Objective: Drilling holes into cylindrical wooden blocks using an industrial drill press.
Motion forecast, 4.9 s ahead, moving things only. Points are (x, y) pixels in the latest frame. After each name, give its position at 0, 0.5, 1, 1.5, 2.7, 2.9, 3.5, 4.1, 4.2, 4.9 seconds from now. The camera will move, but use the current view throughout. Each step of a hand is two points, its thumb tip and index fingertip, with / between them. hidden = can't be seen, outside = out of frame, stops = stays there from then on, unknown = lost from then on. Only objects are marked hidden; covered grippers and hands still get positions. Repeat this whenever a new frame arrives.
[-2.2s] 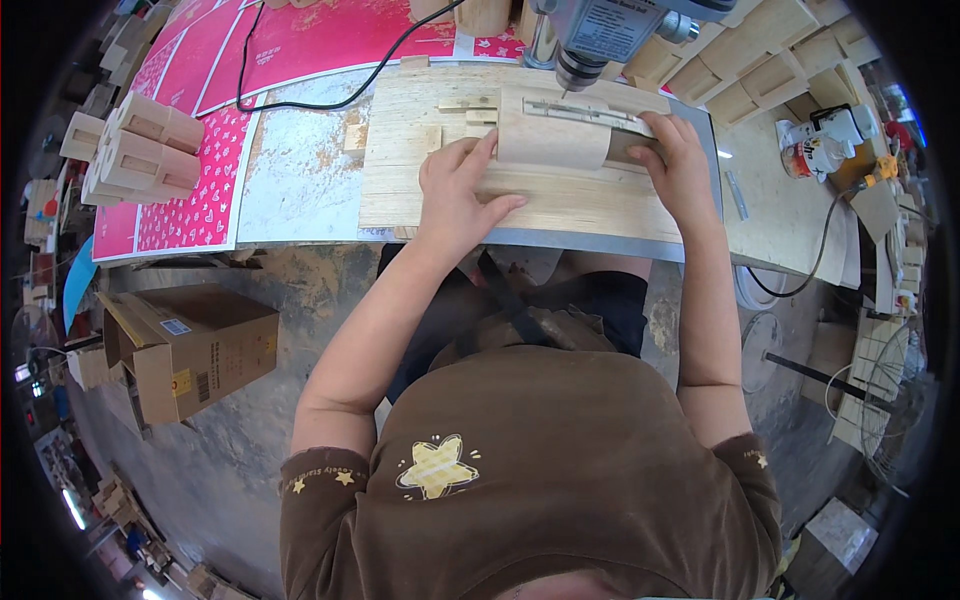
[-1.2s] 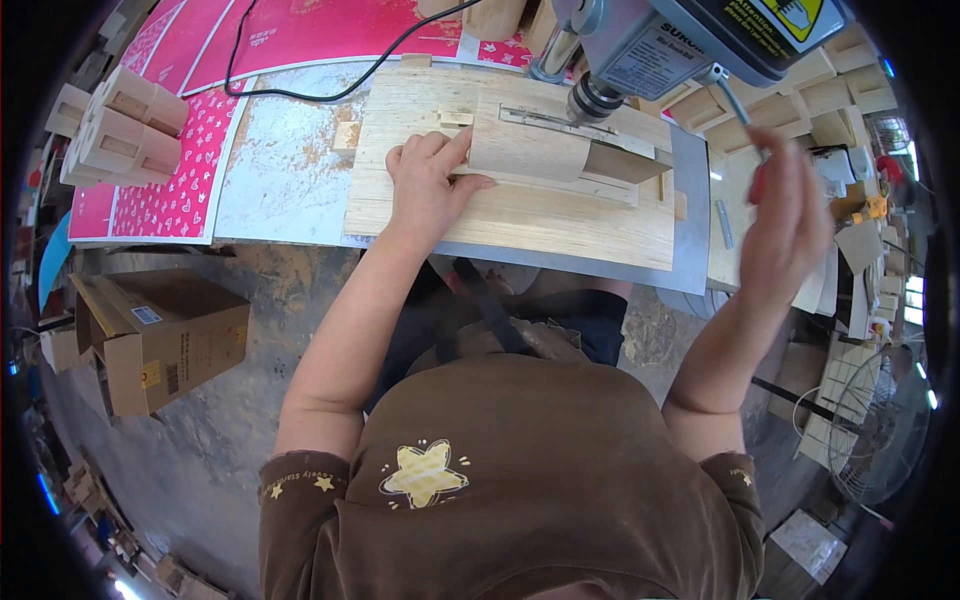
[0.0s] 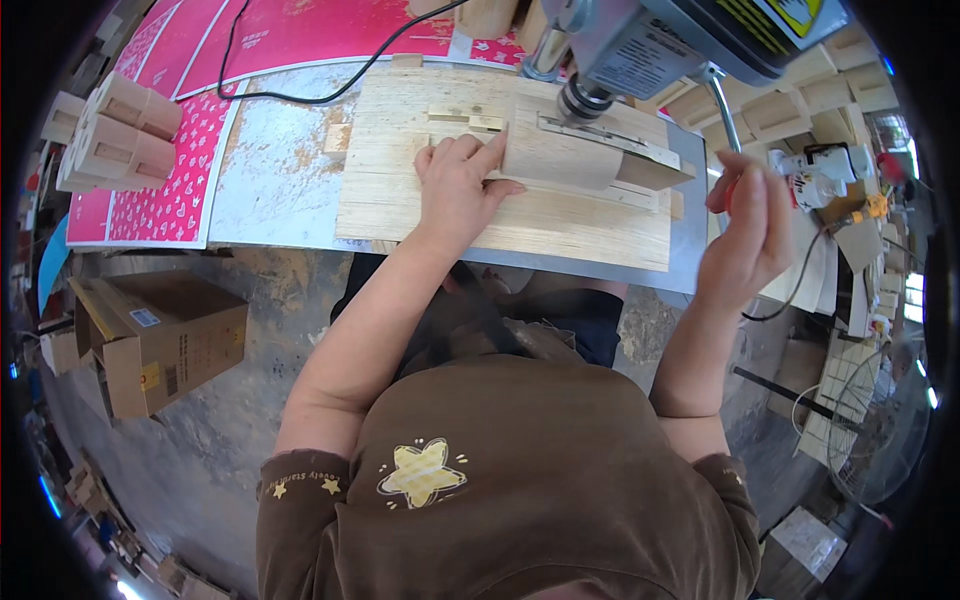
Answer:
slotted cylindrical wooden block: (562, 147) (563, 150) (567, 143) (376, 154) hidden hidden hidden (49, 163) stops
slotted cylindrical wooden block: hidden hidden hidden hidden outside outside outside outside outside (443, 183)
wooden jig with metal guide: (627, 169) (627, 170) (632, 169) (573, 198) (591, 214) (589, 218) (572, 225) (554, 212) stops
drill press lever with red knob: (729, 126) (724, 123) (732, 69) hidden hidden hidden hidden hidden hidden hidden
left hand: (515, 189)/(506, 136) (514, 191)/(505, 137) (518, 180)/(506, 142) (339, 187)/(330, 158) unknown
right hand: (749, 165)/(721, 150) (748, 163)/(723, 149) (710, 71)/(712, 56) (641, 217)/(643, 193) (656, 245)/(661, 226) (656, 253)/(662, 233) (641, 262)/(647, 242) (623, 249)/(631, 227) (622, 251)/(628, 229) (625, 221)/(628, 196)

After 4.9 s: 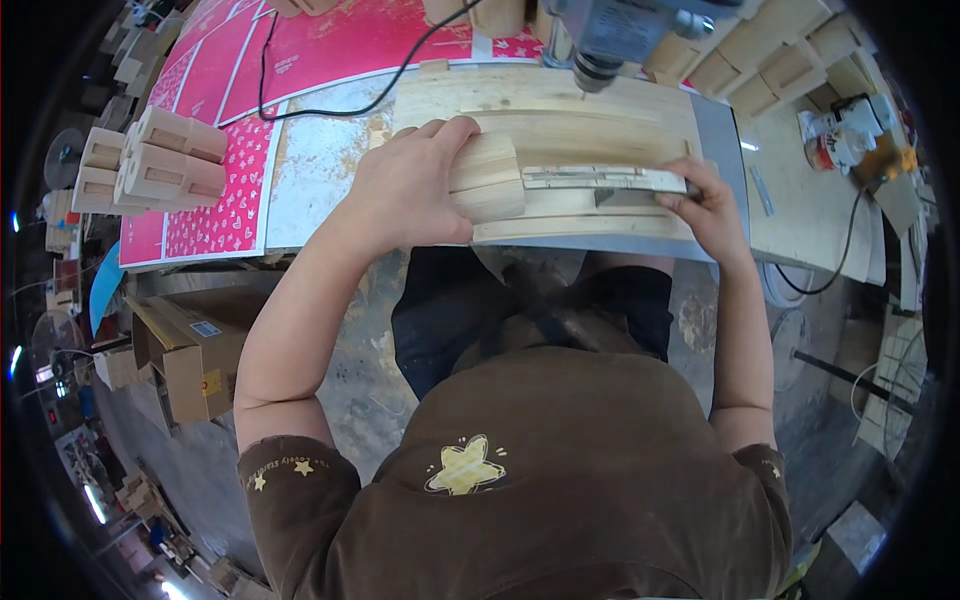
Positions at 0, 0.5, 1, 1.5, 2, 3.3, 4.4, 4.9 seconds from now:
slotted cylindrical wooden block: (480, 177) (507, 202) (564, 179) (553, 131) (554, 133) (567, 115) (581, 131) (555, 141)
wooden jig with metal guide: (593, 195) (602, 198) (628, 189) (619, 139) (621, 145) (647, 139) (647, 142) (597, 198)
left hand: (453, 219)/(470, 131) (475, 239)/(506, 153) (551, 226)/(503, 150) (523, 178)/(500, 131) (520, 180)/(500, 134) (538, 156)/(520, 132) (548, 174)/(535, 130) (524, 173)/(522, 145)
right hand: (661, 199)/(660, 174) (661, 198)/(657, 174) (661, 192)/(661, 165) (646, 139)/(652, 112) unknown

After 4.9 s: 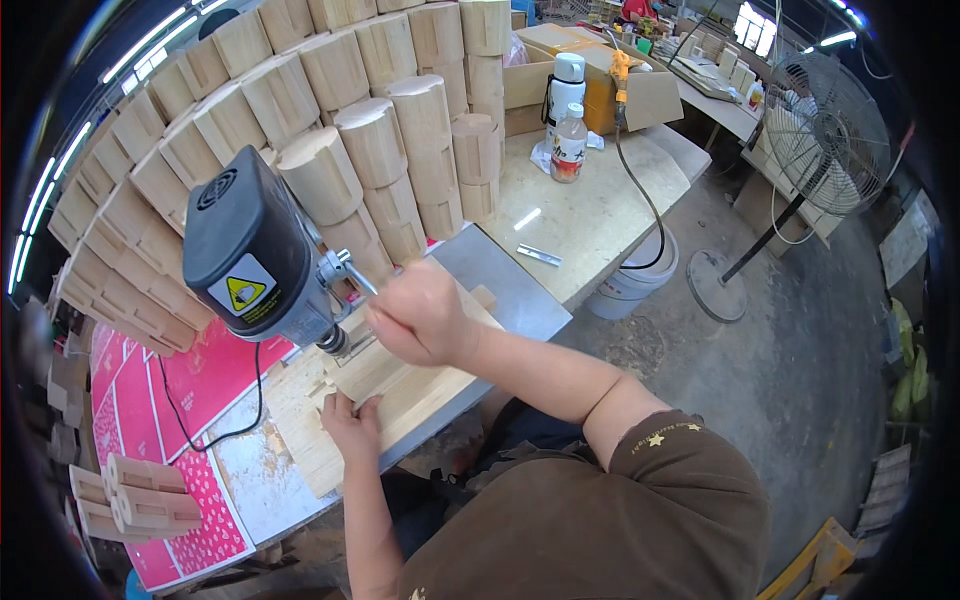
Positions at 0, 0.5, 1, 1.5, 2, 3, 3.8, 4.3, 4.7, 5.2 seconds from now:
slotted cylindrical wooden block: (369, 367) (369, 354) (297, 437) (364, 396) (365, 357) (360, 367) (390, 350) (382, 345) stops
wooden jig with metal guide: (427, 378) (416, 325) (405, 348) (407, 364) (403, 332) (401, 336) (432, 321) (425, 314) stops
drill press lever with red knob: (363, 282) (316, 213) (316, 213) hidden hidden (348, 279) (319, 171) (366, 277) (373, 286) (352, 233)
left hand: (371, 401)/(354, 385) (379, 386)/(358, 387) (291, 451)/(290, 457) (330, 393)/(345, 414) (381, 403)/(339, 382) (364, 409)/(333, 387) (390, 397)/(358, 376) (386, 389)/(355, 366) stops
right hand: (365, 309)/(378, 307) (359, 236)/(355, 212) (428, 323)/(423, 303) (426, 344)/(415, 324) (417, 324)/(394, 302) (379, 273)/(389, 277) (309, 151)/(326, 161) (394, 294)/(396, 300) (393, 304)/(392, 300) (351, 223)/(353, 207)

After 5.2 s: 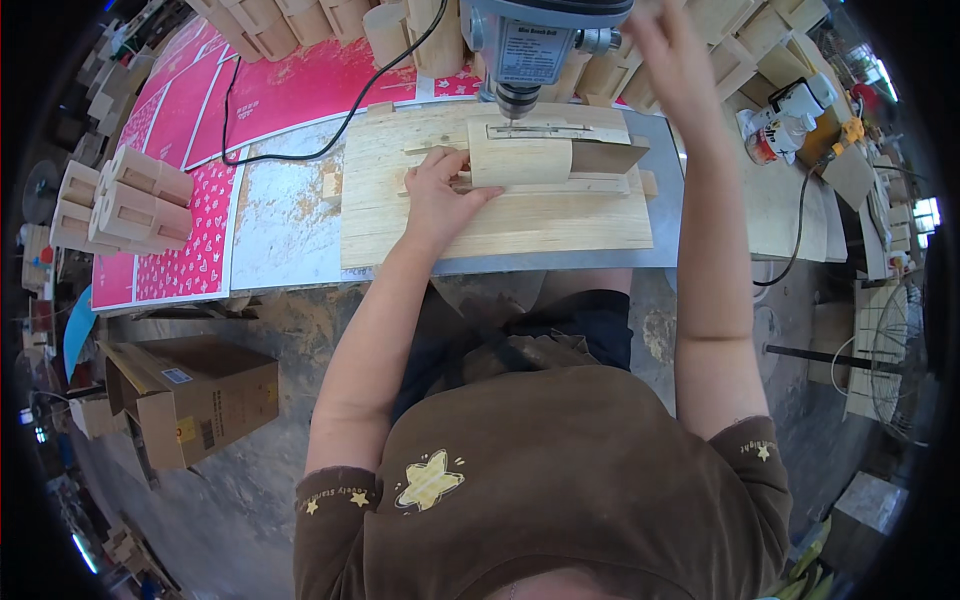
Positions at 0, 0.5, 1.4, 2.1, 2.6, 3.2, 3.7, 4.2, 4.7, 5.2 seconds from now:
slotted cylindrical wooden block: (521, 154) (395, 180) (513, 179) (484, 155) (485, 158) (485, 158) (520, 156) (525, 156) (529, 154) (418, 177)
wooden jig with metal guide: (585, 159) (552, 177) (574, 185) (550, 158) (551, 160) (552, 159) (584, 160) (588, 160) (593, 160) (559, 178)
drill press lever with red knob: (622, 30) hidden hidden hidden (648, 59) (645, 63) (645, 47) (624, 88) (648, 11) hidden
left hand: (498, 192)/(481, 161) (376, 196)/(365, 198) (473, 196)/(455, 184) (458, 203)/(440, 161) (459, 202)/(443, 162) (457, 203)/(443, 163) (491, 199)/(477, 154) (492, 198)/(476, 155) (505, 192)/(486, 161) (392, 206)/(380, 193)
right hand: (621, 22)/(622, 12) (596, 171)/(603, 148) (585, 185)/(593, 157) (651, 48)/(664, 27) (665, 50)/(665, 48) (662, 70)/(652, 66) (678, 27)/(666, 46) (620, 132)/(617, 122) outside (608, 175)/(618, 155)

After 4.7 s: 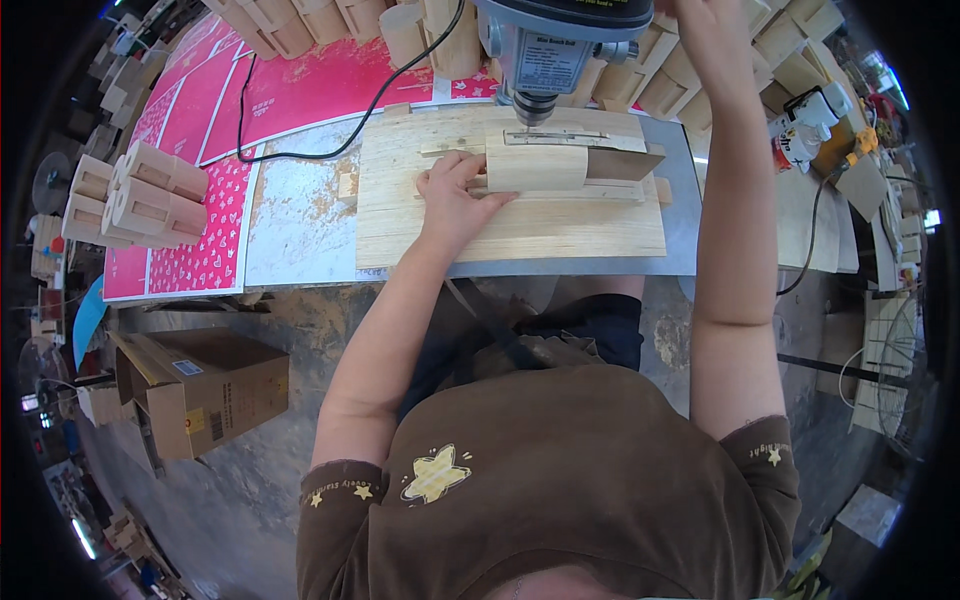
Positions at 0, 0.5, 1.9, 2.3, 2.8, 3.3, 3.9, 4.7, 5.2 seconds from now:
slotted cylindrical wooden block: (537, 160) (427, 183) (101, 159) (103, 171) stops
slotted cylindrical wooden block: (405, 37) (405, 37) (405, 37) (405, 37) (405, 37) (364, 43) (320, 78) (458, 223) (524, 201)
wooden jig with metal guide: (600, 167) (567, 184) (574, 204) (577, 212) (565, 207) (553, 204) (551, 209) (564, 215) (587, 208)
left hand: (513, 199)/(494, 168) (401, 213)/(389, 200) (100, 155)/(80, 154) (97, 167)/(77, 169) (372, 51)/(339, 23) (378, 56)/(347, 39) (335, 110)/(302, 74) (437, 261)/(443, 180) (517, 228)/(466, 167)
right hand: outside (615, 182)/(625, 162) (636, 212)/(642, 186) (636, 222)/(645, 197) (625, 220)/(634, 193) (613, 217)/(623, 189) (608, 213)/(618, 187) stops

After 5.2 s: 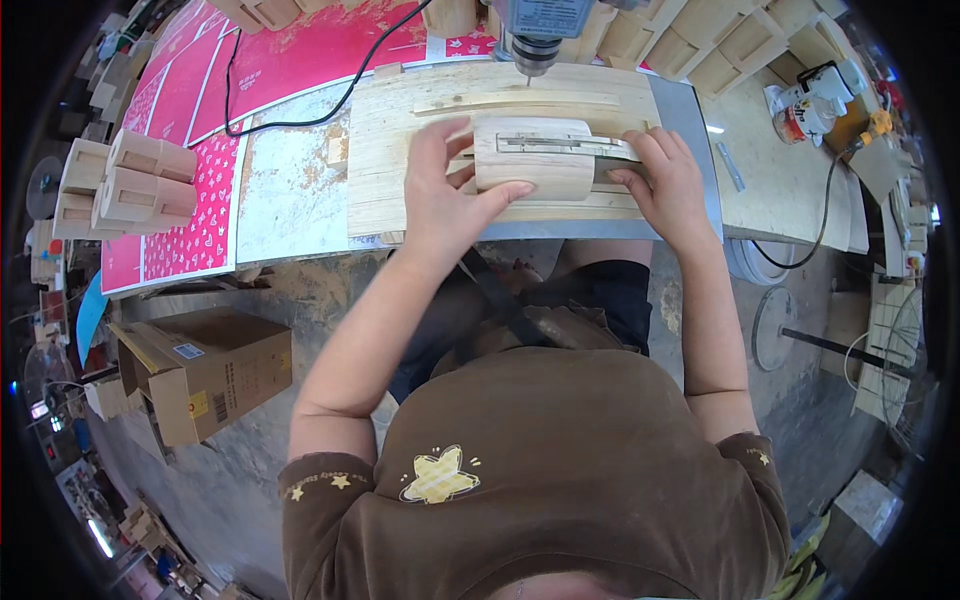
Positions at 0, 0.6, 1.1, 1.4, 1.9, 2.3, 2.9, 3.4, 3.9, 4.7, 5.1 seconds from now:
slotted cylindrical wooden block: (533, 157) (503, 117) (507, 119) (503, 120) (503, 119) (548, 117) (546, 116) (550, 114) (454, 153) (426, 182) (522, 162)
wooden jig with metal guide: (600, 168) (573, 122) (580, 124) (579, 124) (577, 124) (620, 125) (619, 126) (623, 125) (565, 148) (556, 174) (592, 168)
drill press lever with red knob: hidden hidden outside (669, 22) (671, 40) outside (655, 54) outside hidden hidden hidden
left hand: (525, 187)/(469, 123) (481, 171)/(455, 122) (480, 170)/(458, 122) (477, 170)/(458, 123) (476, 171)/(456, 124) (515, 165)/(498, 115) (514, 167)/(497, 116) (524, 158)/(503, 122) (431, 195)/(410, 177) (388, 159)/(385, 191) (478, 155)/(474, 167)
right hand: (618, 172)/(627, 142) (584, 117)/(588, 83) unknown

